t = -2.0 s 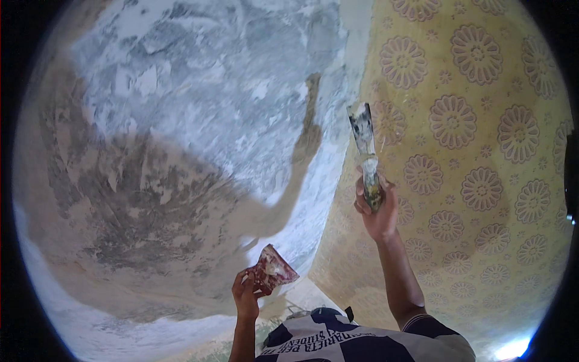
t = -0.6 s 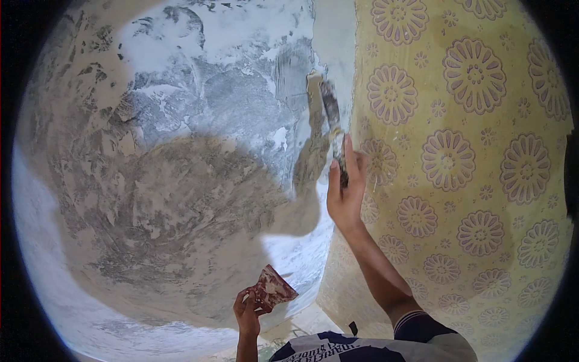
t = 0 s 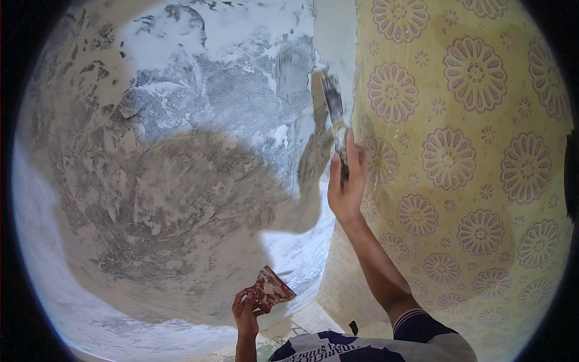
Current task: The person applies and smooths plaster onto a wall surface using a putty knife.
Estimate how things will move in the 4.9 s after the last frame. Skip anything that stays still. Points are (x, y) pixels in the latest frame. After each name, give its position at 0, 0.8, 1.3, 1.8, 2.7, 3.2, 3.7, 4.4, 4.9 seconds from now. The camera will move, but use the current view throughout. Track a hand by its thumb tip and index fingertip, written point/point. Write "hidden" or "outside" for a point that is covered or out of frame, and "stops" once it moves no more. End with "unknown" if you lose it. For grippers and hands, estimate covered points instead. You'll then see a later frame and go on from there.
narrow metal putty knife: (338, 125) (329, 107) (335, 114) (329, 149) (327, 129) (336, 106) (330, 135) (329, 129) (328, 154)
right hand: (336, 159)/(349, 132) (327, 141)/(342, 114) (331, 150)/(346, 124) (327, 179)/(341, 154) (325, 164)/(339, 137) (331, 142)/(347, 116) (324, 167)/(340, 142) (326, 162)/(341, 135) (325, 185)/(338, 160)

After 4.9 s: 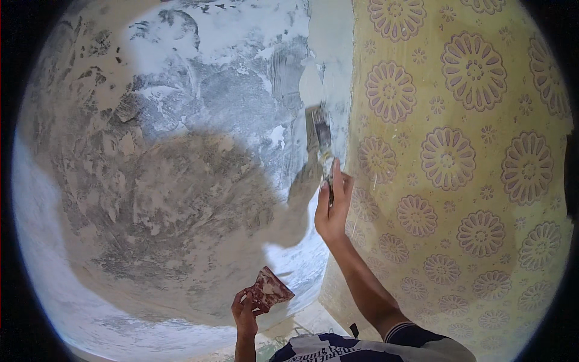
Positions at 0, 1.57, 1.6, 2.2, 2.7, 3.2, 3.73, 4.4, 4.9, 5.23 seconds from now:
narrow metal putty knife: (326, 154) (327, 161) (327, 166) (315, 156) (314, 124) (320, 121) (321, 139) (324, 132) (318, 179) (325, 142)
right hand: (324, 185)/(337, 159) (325, 187)/(338, 163) (326, 190)/(339, 166) (318, 183)/(328, 158) (316, 161)/(328, 132) (319, 158)/(333, 130) (319, 173)/(331, 146) (324, 166)/(335, 139) (318, 205)/(328, 181) (324, 174)/(336, 148)

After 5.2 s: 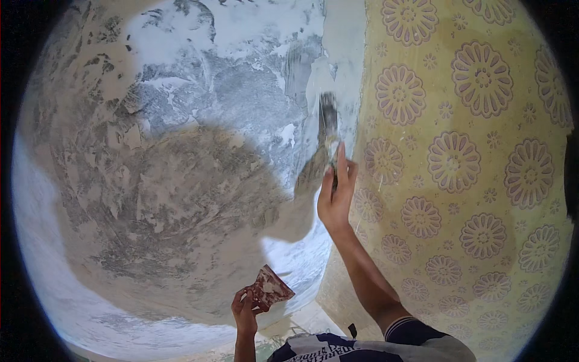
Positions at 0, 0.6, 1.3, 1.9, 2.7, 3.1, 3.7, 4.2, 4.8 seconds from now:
narrow metal putty knife: (332, 141) (338, 132) (326, 133) (319, 257) (332, 288) (320, 305) (316, 292) (307, 289) (308, 303)
wide red plastic scraper: (268, 289) (268, 287) (267, 287) (277, 286) (255, 284) (255, 286) (268, 297) (260, 299) (254, 284)
left hand: (249, 292)/(251, 289) (250, 291)/(252, 287) (249, 292)/(250, 287) (253, 281)/(263, 277) (233, 289)/(236, 285) (231, 294)/(230, 288) (242, 293)/(245, 287) (238, 291)/(246, 288) (233, 292)/(232, 285)
right hand: (330, 173)/(343, 148) (338, 165)/(349, 140) (324, 167)/(337, 140) (335, 266)/(319, 263) (351, 289)/(335, 299) (336, 308)/(323, 319) (325, 303)/(316, 295) (321, 297)/(311, 284) (329, 305)/(319, 315)

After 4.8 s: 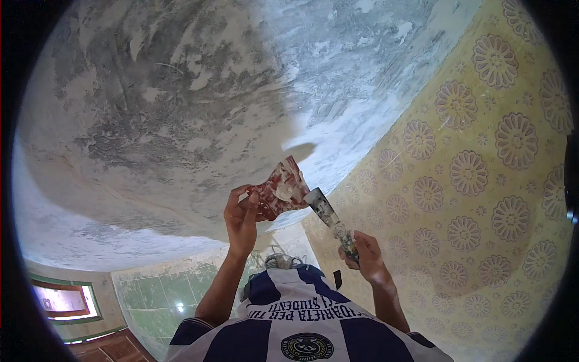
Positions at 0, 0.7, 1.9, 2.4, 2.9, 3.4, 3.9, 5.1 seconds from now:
narrow metal putty knife: (335, 225) (330, 213) (446, 49) (446, 56) (436, 69) (419, 74) (434, 44) (432, 38)
wide red plastic scraper: (280, 190) (281, 192) (291, 190) (295, 190) (296, 193) (298, 193) (299, 197) (301, 199)
left hand: (254, 196)/(252, 188) (257, 195)/(259, 189) (266, 192)/(275, 188) (273, 191)/(279, 188) (273, 193)/(282, 190) (275, 195)/(282, 191) (277, 199)/(281, 196) (277, 199)/(283, 196)
right hand: (357, 233)/(342, 242) (353, 220)/(338, 234) (438, 76)/(454, 61) (432, 80)/(453, 66) (423, 89)/(443, 76) (407, 94)/(429, 80) (421, 71)/(442, 56) (419, 69)/(441, 51)

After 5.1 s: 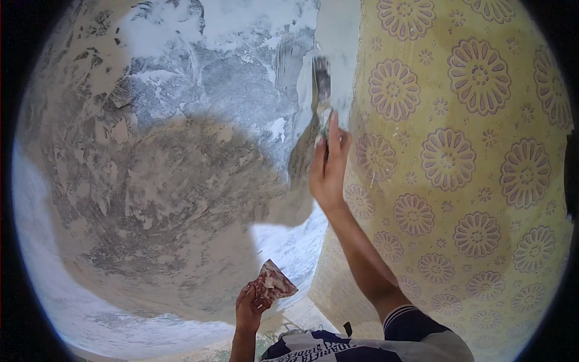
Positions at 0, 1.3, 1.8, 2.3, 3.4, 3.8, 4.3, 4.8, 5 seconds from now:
narrow metal putty knife: (325, 108) (332, 115) (349, 110) (338, 149) (336, 182) (335, 104) (343, 100) (342, 102) (333, 126)
right hand: (323, 145)/(338, 115) (334, 151)/(345, 124) (349, 143)/(358, 118) (336, 180)/(346, 156) (336, 202)/(344, 181) (337, 138)/(346, 115) (341, 135)/(352, 109) (343, 137)/(351, 112) (334, 157)/(344, 133)

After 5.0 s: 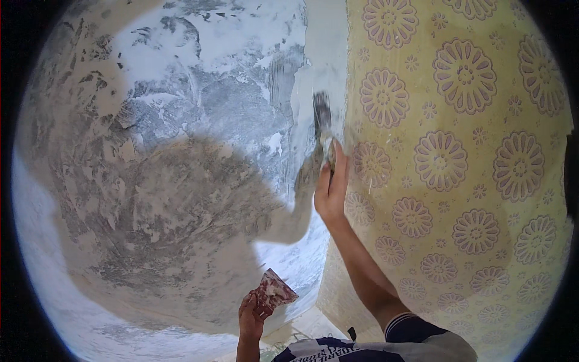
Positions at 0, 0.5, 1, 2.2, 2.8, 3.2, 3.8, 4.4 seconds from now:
narrow metal putty knife: (327, 137) (338, 109) (348, 136) (334, 146) (315, 191) (313, 121) (332, 164) (326, 273)
wide red plastic scraper: (272, 291) (272, 292) (272, 292) (268, 297) (267, 297) (271, 294) (269, 293) (255, 295)
left hand: (253, 296)/(257, 292) (252, 298)/(256, 293) (252, 298)/(256, 293) (248, 302)/(252, 298) (249, 301)/(253, 297) (250, 299)/(254, 295) (249, 297)/(253, 292) (234, 300)/(239, 295)
right hand: (329, 166)/(338, 143) (341, 144)/(349, 120) (345, 164)/(354, 142) (333, 173)/(342, 151) (318, 211)/(325, 191) (317, 159)/(324, 134) (333, 190)/(339, 171) (329, 285)/(329, 274)

